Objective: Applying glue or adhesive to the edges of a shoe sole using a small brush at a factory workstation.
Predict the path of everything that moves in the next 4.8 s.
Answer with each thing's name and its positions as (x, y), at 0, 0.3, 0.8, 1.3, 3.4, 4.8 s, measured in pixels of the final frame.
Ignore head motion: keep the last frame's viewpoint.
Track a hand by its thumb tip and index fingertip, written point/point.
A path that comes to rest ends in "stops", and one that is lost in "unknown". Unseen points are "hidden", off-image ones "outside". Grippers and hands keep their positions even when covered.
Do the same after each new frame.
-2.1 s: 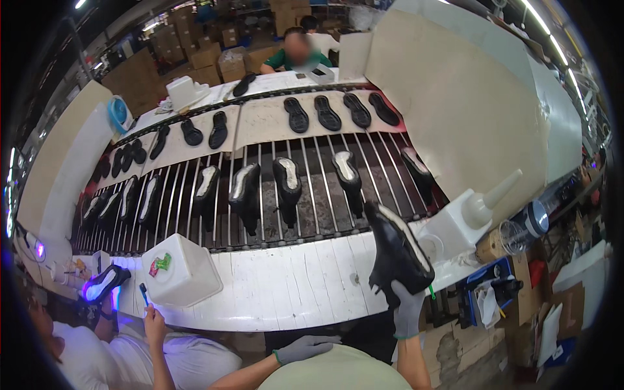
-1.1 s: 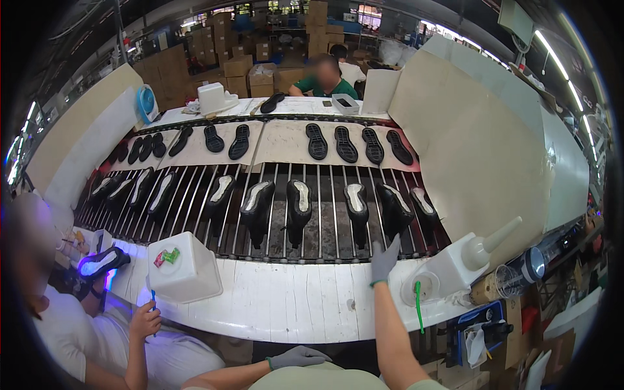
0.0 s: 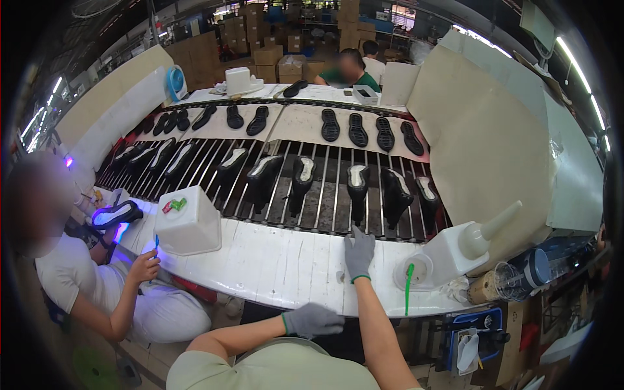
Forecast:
left hand: (338, 328)/(337, 320) (326, 265)/(325, 239) (332, 256)/(332, 231) (136, 360)/outside (235, 286)/(272, 262) (391, 307)/(376, 304)
right hand: (347, 238)/(355, 227) (353, 233)/(356, 229) (356, 234)/(358, 231) (356, 234)/(357, 232) (362, 235)/(362, 233) (324, 240)/(328, 231)

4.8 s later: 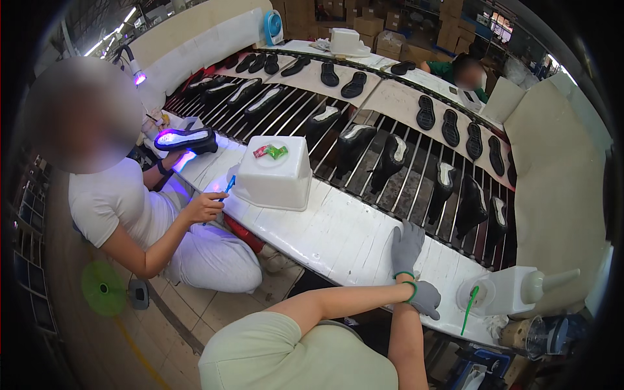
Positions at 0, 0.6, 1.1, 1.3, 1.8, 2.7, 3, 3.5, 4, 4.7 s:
small green and pink candy packets: (271, 152) (271, 152) (280, 154) (276, 145) (275, 143) (282, 159) stops
left hand: (434, 318)/(421, 309) (437, 285)/(436, 272) (270, 155)/(275, 150) (271, 148)/(269, 143) (270, 142)/(272, 139) (408, 218)/(409, 222) (476, 233)/(470, 235) (451, 252)/(443, 252) (451, 255)/(449, 246) (447, 252)/(441, 251)
right hand: (399, 228)/(405, 221) (396, 231)/(404, 222) (401, 230)/(408, 221) (402, 231)/(408, 223) (404, 232)/(409, 222) (403, 232)/(409, 222) (356, 241)/(363, 221) (353, 250)/(358, 232) (352, 252)/(356, 236) (349, 251)/(351, 236)

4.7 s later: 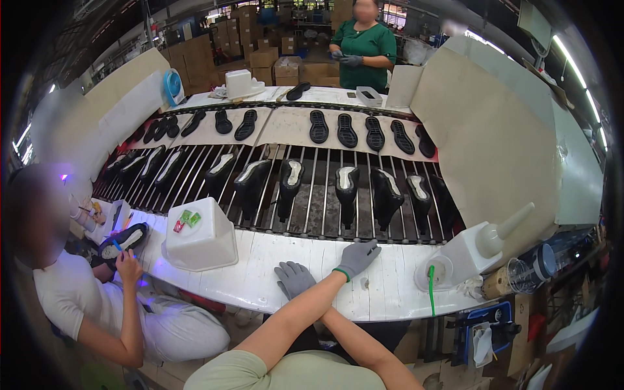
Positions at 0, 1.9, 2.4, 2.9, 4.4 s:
left hand: (379, 249)/(374, 249) (386, 245)/(379, 247) (386, 246)/(380, 246) (388, 246)/(382, 248) (206, 225)/(202, 209)

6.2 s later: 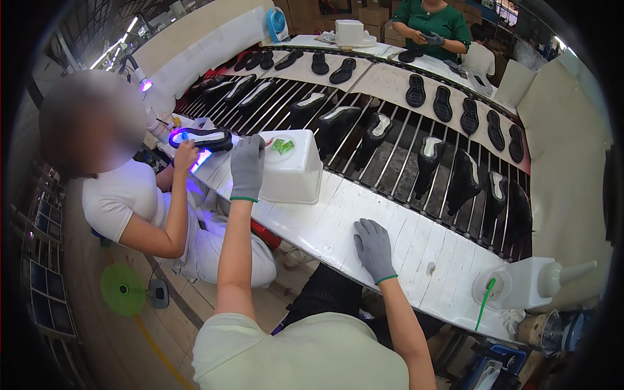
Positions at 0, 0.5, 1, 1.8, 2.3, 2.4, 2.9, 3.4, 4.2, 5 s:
small green and pink candy packets: (281, 146) (288, 145) (278, 142) (287, 137) (289, 131) (288, 131) (285, 150) stops
left hand: (265, 150)/(262, 145) (288, 151)/(287, 143) (274, 145)/(274, 139) (288, 144)/(284, 141) (290, 140)/(295, 133) (290, 139)/(294, 131) (262, 145)/(271, 116) (329, 104)/(327, 89) (408, 327)/(448, 313) outside/(406, 384)

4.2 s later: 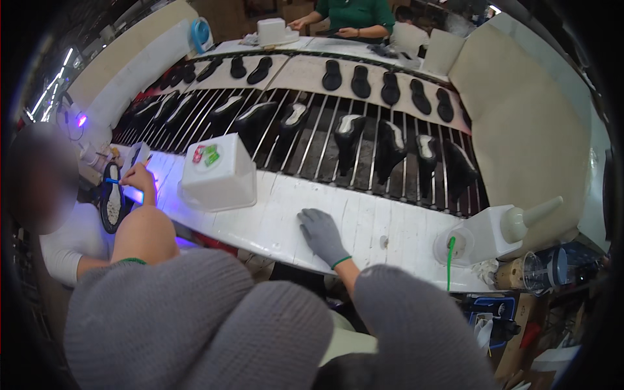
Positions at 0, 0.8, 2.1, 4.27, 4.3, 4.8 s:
black shoe with white underside: (460, 171) (460, 171) (460, 171) (397, 227) (371, 243) (331, 238)
left hand: (271, 273)/(283, 245) outside/(260, 329) outside (372, 267)/(374, 236) (361, 274)/(365, 245) (354, 252)/(354, 231)
right hand: (304, 226)/(303, 214) (304, 230)/(302, 218) (309, 232)/(307, 220) (439, 272)/(461, 236) (420, 280)/(439, 242) (454, 271)/(461, 269)

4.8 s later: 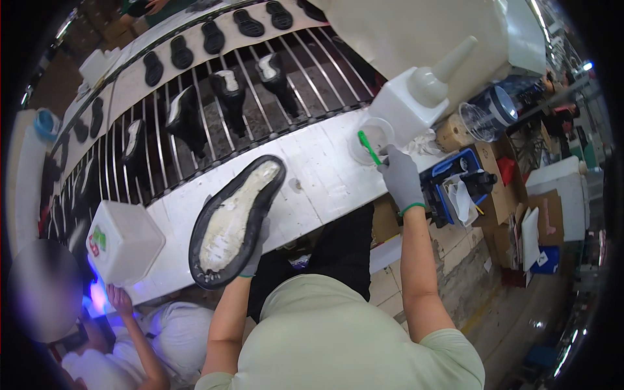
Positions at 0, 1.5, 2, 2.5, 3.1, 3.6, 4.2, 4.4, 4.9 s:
black shoe with white underside: (237, 221) (165, 227) (155, 232) (155, 232) (153, 239) (158, 234) (172, 211) (188, 196) (228, 212)
crumpled white rag: (424, 145) (245, 246) (264, 208) (258, 215) (264, 209) (316, 209) (418, 185) (429, 134) (427, 138)
left hand: (265, 220)/(249, 202) (184, 221)/(164, 219) (178, 222)/(156, 220) (175, 224)/(153, 222) (170, 232)/(142, 231) (176, 226)/(146, 222) (182, 209)/(157, 201) (202, 196)/(176, 187) (252, 211)/(234, 198)
right hand: (382, 165)/(389, 157) (259, 251)/(247, 245) (272, 197)/(267, 193) (266, 220)/(256, 212) (274, 212)/(263, 208) (325, 214)/(317, 204) (421, 191)/(426, 180) (438, 145)/(441, 136) (375, 164)/(383, 161)

